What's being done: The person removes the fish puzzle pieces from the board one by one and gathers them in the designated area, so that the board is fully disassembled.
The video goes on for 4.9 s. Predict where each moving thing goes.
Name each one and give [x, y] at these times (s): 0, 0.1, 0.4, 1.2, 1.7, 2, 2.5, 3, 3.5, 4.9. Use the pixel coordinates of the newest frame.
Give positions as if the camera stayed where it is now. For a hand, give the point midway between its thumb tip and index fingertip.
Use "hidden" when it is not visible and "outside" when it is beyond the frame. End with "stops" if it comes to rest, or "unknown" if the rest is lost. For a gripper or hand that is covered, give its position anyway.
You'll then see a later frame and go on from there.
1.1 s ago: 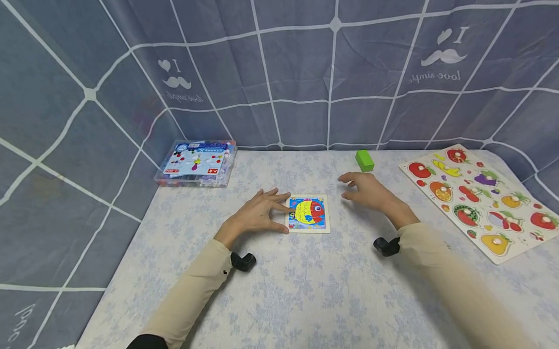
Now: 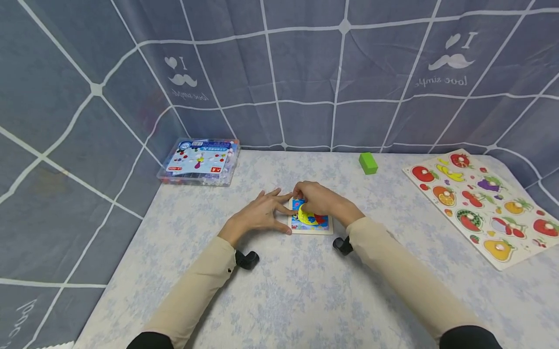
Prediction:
blue corner puzzle piece: [298, 205] [298, 205] [298, 205] [298, 204] [298, 202] [297, 202] [300, 202] [322, 203] [344, 205] [342, 205]
right hand: [296, 203] [296, 203] [296, 203] [296, 204] [296, 203] [293, 202] [297, 200] [320, 200] [340, 202] [331, 195]

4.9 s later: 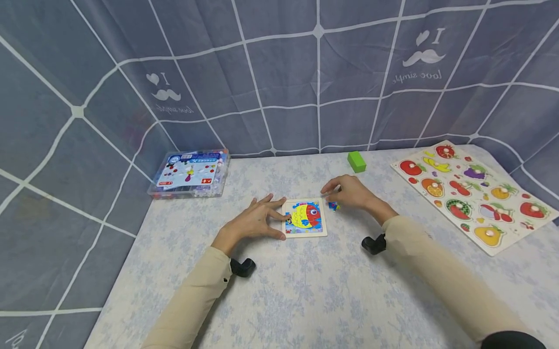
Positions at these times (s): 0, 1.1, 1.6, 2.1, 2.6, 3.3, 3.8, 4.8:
yellow and blue fish-back puzzle piece: [304, 207] [302, 208] [302, 207] [301, 203] [326, 200] [348, 202] [348, 204] hidden
right hand: [322, 197] [297, 207] [297, 207] [296, 204] [322, 200] [345, 201] [347, 202] [331, 197]

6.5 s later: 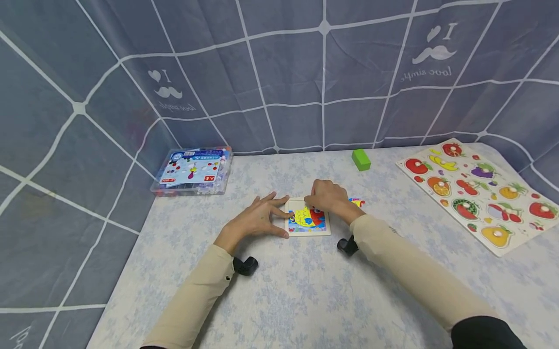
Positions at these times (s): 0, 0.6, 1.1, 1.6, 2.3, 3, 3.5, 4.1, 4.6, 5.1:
blue and red fish-eye puzzle piece: [318, 208] [318, 208] [316, 208] [317, 205] [356, 201] [372, 202] stops
right hand: [309, 199] [311, 199] [309, 202] [314, 201] [354, 198] [370, 199] [370, 199] [373, 201] [337, 200] [295, 215]

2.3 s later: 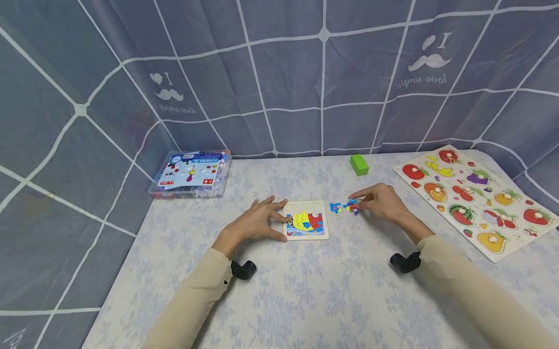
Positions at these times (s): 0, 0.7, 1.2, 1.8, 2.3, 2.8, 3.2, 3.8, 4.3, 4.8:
blue and red fish-eye puzzle piece: [354, 206] [370, 206] stops
right hand: [352, 202] [368, 203] [368, 204] [371, 205] [335, 205] [293, 218] stops

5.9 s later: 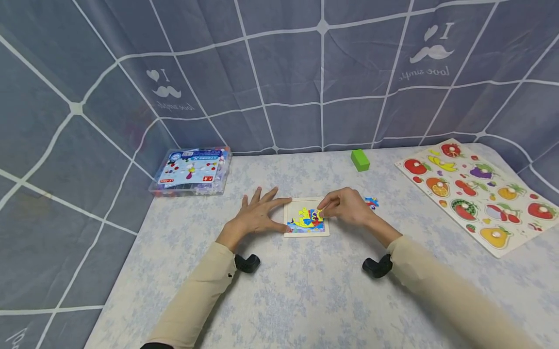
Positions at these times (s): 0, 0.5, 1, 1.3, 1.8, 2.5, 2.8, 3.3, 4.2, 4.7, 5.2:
blue and yellow fish-tail puzzle piece: [318, 214] [339, 216] [341, 218] stops
yellow fish-body puzzle piece: [306, 216] [306, 216] [306, 216] [306, 216] [306, 216] [306, 216] [306, 216] [305, 216] [305, 215] [313, 212] [344, 215]
right hand: [317, 213] [339, 214] [341, 215] [341, 216] [340, 217] [324, 212] [307, 212] [303, 214] [302, 210] [312, 210] [342, 211]

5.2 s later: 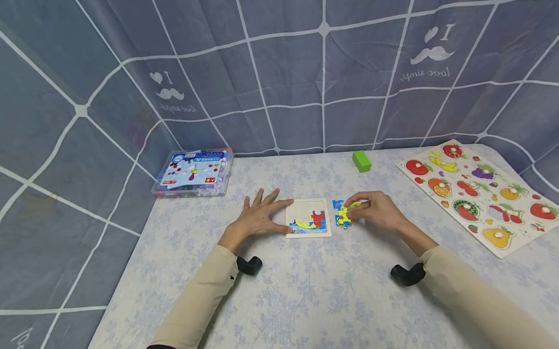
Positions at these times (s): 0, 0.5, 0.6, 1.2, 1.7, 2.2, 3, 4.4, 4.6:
yellow fish-body puzzle piece: [346, 215] [360, 219] [360, 219] [359, 220] [359, 220] [359, 221] hidden hidden hidden
right hand: [344, 212] [360, 213] [360, 213] [360, 216] [360, 216] [357, 210] [321, 217] stops

